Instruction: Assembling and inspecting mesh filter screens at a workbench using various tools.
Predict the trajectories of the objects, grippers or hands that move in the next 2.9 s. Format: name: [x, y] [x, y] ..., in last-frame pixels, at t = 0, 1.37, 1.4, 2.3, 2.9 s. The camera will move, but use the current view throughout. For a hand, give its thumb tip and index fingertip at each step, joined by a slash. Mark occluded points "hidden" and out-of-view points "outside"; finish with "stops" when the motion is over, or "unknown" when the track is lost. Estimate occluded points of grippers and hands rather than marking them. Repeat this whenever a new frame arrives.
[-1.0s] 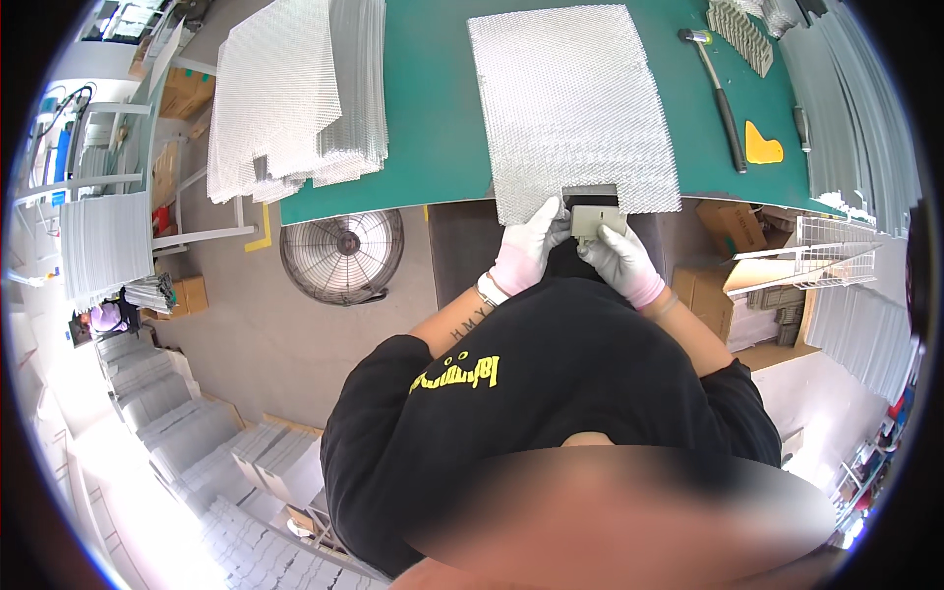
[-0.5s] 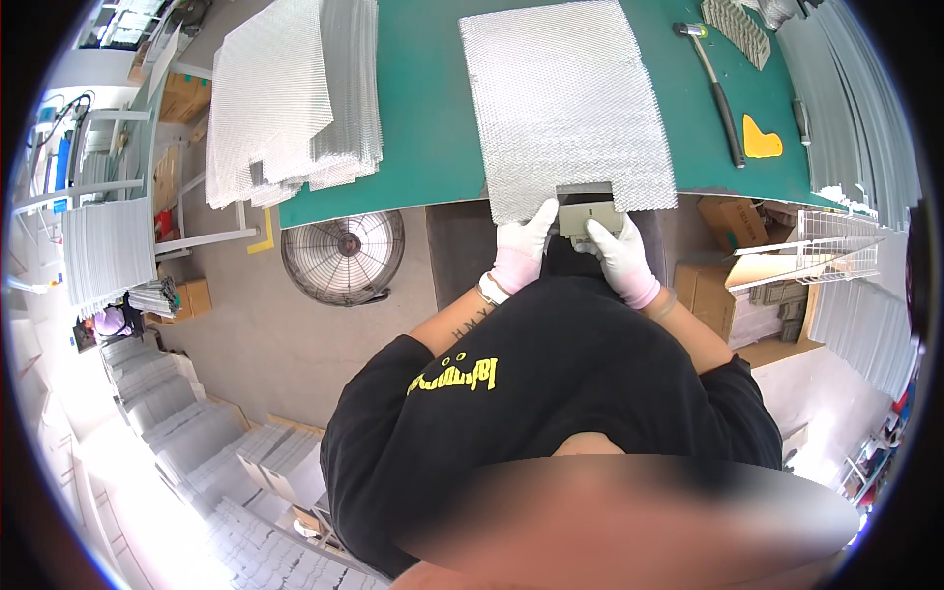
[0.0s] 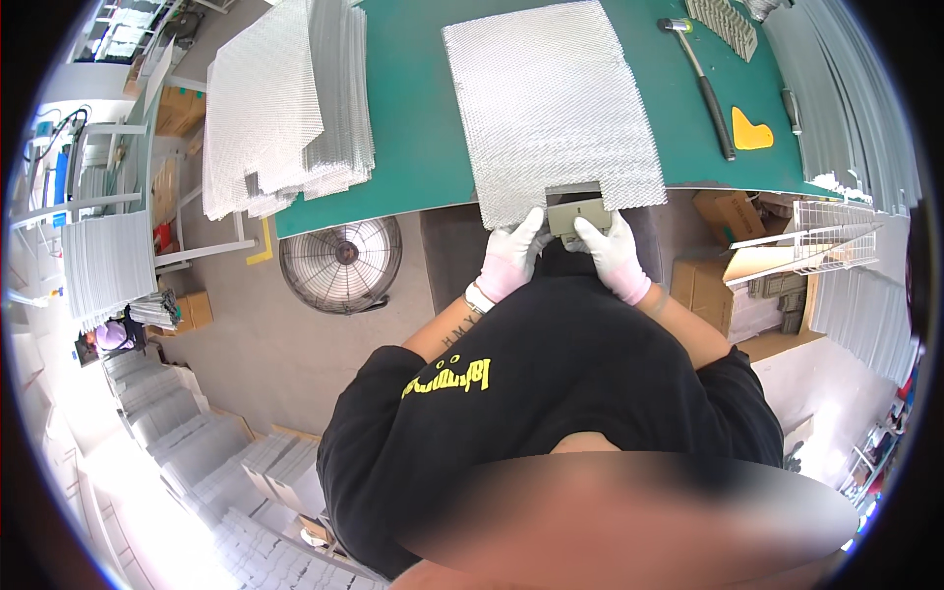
notched silver mesh sheet: [553, 109] [549, 110] [549, 110] [560, 142] [557, 130]
gray plastic latch: [578, 217] [565, 215] [564, 215] [624, 235] [579, 219]
left hand: [537, 213]/[543, 199] [540, 211]/[559, 208] [545, 233]/[558, 224] [613, 216]/[621, 170] [607, 116]/[601, 76]
right hand: [579, 219]/[577, 205] [594, 210]/[584, 207] [589, 214]/[578, 210] [631, 213]/[620, 210] [603, 295]/[584, 282]

